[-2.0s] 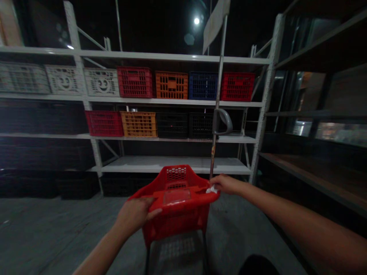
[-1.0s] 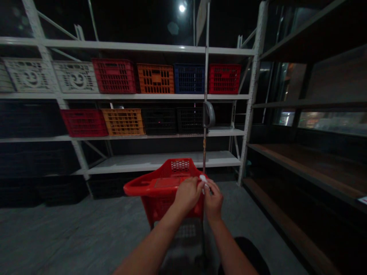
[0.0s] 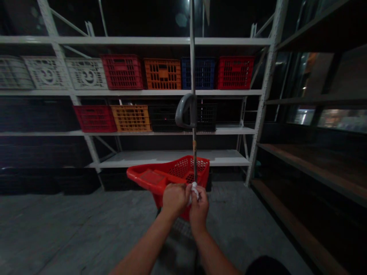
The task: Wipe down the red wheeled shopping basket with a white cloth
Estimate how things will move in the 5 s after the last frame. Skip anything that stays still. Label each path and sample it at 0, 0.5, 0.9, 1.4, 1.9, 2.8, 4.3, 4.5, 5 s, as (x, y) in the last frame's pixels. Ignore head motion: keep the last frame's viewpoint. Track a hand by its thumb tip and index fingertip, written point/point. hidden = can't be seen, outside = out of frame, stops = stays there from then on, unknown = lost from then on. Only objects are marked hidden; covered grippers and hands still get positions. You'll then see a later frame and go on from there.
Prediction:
red wheeled shopping basket: (179, 182) (178, 196) (176, 198) (174, 200) (172, 203) (168, 203) (166, 202) (170, 205) (176, 203)
white cloth: (194, 190) (186, 188) (175, 194) (171, 198) (147, 199) hidden hidden (145, 191) (150, 200)
left hand: (191, 186)/(185, 192) (171, 193)/(167, 199) (172, 194)/(162, 200) (153, 202)/(144, 207) (144, 204)/(134, 209) (138, 205)/(128, 214) (137, 206)/(128, 216) (138, 203)/(129, 213) (140, 197)/(131, 203)
right hand: (196, 191)/(193, 189) (192, 186)/(188, 181) (183, 193)/(175, 188) (176, 202)/(167, 197) (146, 193)/(143, 194) (143, 195)/(140, 194) (147, 179)/(144, 180) (145, 191)/(142, 191) (152, 200)/(148, 200)

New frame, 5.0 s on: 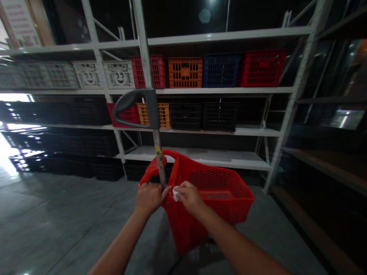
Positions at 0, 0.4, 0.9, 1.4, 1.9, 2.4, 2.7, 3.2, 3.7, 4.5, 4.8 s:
red wheeled shopping basket: (201, 200) (200, 199) (200, 198) (201, 196) (198, 197) (199, 195) (199, 195) (198, 193) (201, 194) stops
white cloth: (176, 193) (200, 198) (200, 200) (182, 192) (234, 202) (197, 193) (184, 189) (246, 199) (185, 190) (228, 218) (210, 245)
left hand: (168, 189)/(159, 193) (169, 183)/(158, 189) (165, 183)/(154, 187) (167, 181)/(157, 186) (167, 180)/(156, 185) (168, 177)/(160, 182) (168, 177)/(160, 182) (169, 178)/(162, 182) (170, 178)/(163, 182) (190, 200)/(181, 184) (215, 241)/(215, 237)
right hand: (178, 194)/(174, 193) (202, 198)/(198, 200) (203, 203)/(199, 201) (185, 194)/(182, 197) (239, 203)/(232, 200) (199, 195)/(196, 197) (188, 191)/(184, 192) (247, 202)/(240, 198) (189, 191)/(185, 189) (232, 217)/(233, 216) (217, 219)/(219, 223)

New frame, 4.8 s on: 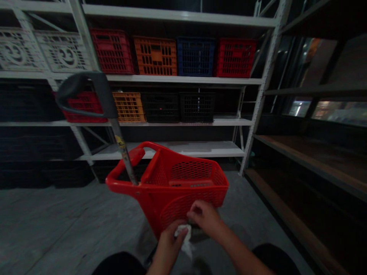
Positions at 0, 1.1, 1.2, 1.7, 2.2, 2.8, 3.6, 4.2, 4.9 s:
white cloth: (185, 235) (190, 243) (191, 244) (182, 228) (182, 247) (193, 256) (185, 253) (169, 243) (136, 189)
right hand: (190, 210)/(192, 213) (187, 162)/(188, 165) (186, 168)/(187, 170) (188, 219)/(185, 223) (188, 234)/(186, 238) (196, 226)/(195, 231) (195, 234)/(192, 244) (172, 260)/(163, 245) (144, 189)/(134, 190)

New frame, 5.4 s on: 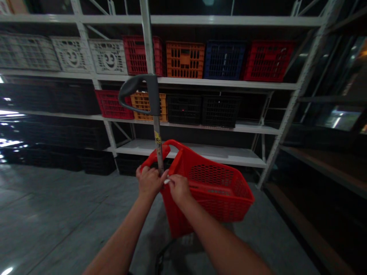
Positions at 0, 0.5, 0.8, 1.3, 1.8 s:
red wheeled shopping basket: (200, 189) (199, 191) (197, 190) (196, 191) (193, 192)
white cloth: (167, 181) (175, 183) (194, 189) (187, 189) (192, 192)
left hand: (166, 172)/(160, 177) (166, 172)/(160, 176) (165, 172)/(159, 175) (164, 172)/(157, 176) (158, 169)/(150, 174)
right hand: (172, 181)/(167, 180) (181, 187)/(177, 185) (198, 193)/(194, 192) (192, 193)/(188, 191) (200, 196)/(195, 194)

